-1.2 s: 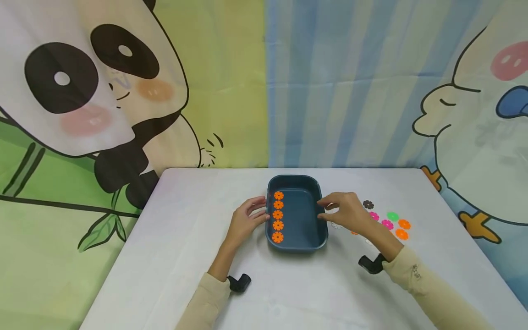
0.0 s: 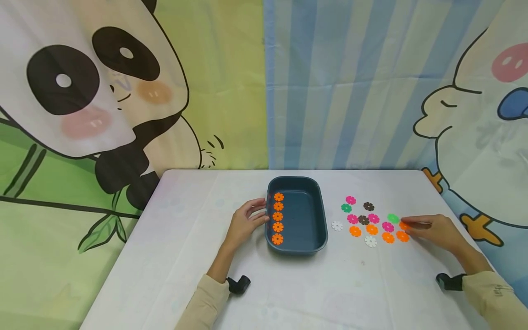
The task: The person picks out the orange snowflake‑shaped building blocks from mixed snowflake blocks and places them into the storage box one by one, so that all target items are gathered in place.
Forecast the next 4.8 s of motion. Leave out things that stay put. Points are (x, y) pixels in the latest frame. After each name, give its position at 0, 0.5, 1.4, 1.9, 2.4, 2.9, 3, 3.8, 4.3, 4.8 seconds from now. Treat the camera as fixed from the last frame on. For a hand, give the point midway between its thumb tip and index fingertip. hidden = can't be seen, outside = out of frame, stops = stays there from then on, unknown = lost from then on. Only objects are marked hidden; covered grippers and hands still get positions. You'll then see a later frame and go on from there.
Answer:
orange snowflake block: (404, 225) (406, 225) (305, 189) (292, 191) (286, 200) stops
right hand: (404, 227) (404, 227) (304, 189) (290, 192) (285, 199) (283, 200) (284, 199) (290, 191) (335, 192) (381, 214)

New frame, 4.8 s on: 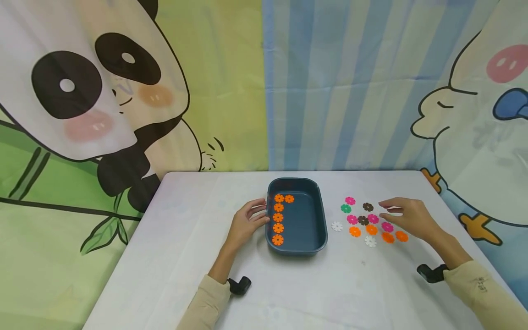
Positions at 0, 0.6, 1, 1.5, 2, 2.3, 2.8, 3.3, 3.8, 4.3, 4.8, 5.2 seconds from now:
orange snowflake block: (402, 236) (401, 235) (403, 235) (404, 235) (404, 237) (405, 237) (405, 238) (381, 215) (336, 197) (303, 198) (289, 203) (287, 205)
right hand: (380, 214) (398, 236) (400, 236) (400, 238) (402, 240) (401, 241) (403, 243) (381, 220) (335, 201) (303, 200) (287, 204) (285, 207)

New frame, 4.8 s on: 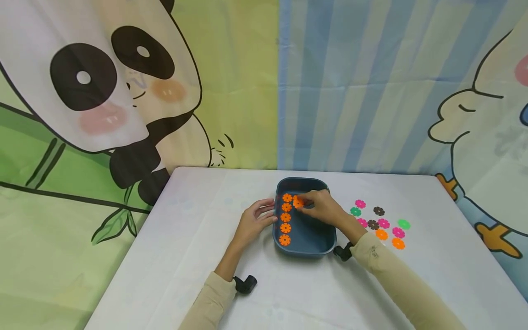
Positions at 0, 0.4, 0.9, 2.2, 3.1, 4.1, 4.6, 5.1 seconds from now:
right hand: (296, 205) (293, 207) (294, 209) (298, 202) (378, 224) (382, 234) (382, 236) (380, 229)

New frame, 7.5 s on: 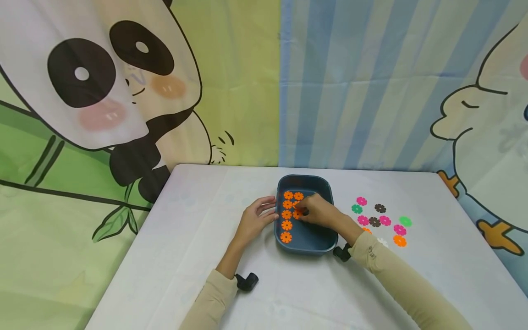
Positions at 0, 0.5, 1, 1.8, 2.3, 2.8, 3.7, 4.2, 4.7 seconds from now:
orange snowflake block: (366, 230) (366, 230) (366, 230) (366, 230) (366, 232) (366, 232) (319, 210) (299, 219) (298, 225)
right hand: (294, 214) (295, 215) (308, 206) (361, 226) (364, 234) (365, 233) (316, 211) (294, 218) (291, 224)

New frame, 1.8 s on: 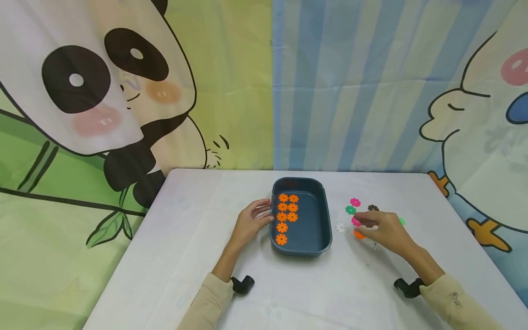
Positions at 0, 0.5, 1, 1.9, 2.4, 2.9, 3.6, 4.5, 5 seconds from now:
orange snowflake block: (359, 234) (359, 232) (360, 232) (313, 211) (294, 221) (293, 226) stops
right hand: (355, 226) (358, 234) (359, 233) (310, 212) (289, 220) (286, 226) (307, 216) (393, 242) (393, 240)

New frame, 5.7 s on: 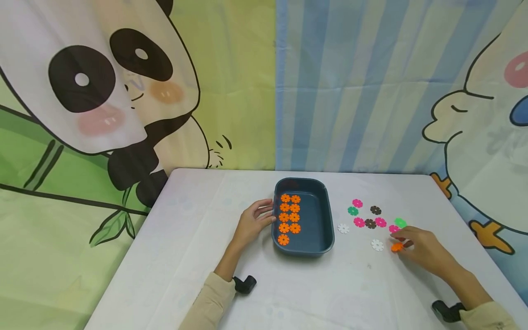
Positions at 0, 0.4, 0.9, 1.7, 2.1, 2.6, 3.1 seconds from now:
orange snowflake block: (397, 247) (389, 240) (356, 219) (298, 226) (294, 234) (295, 239) (295, 239)
right hand: (393, 247) (393, 243) (360, 219) (300, 225) (295, 232) (295, 236) (295, 237)

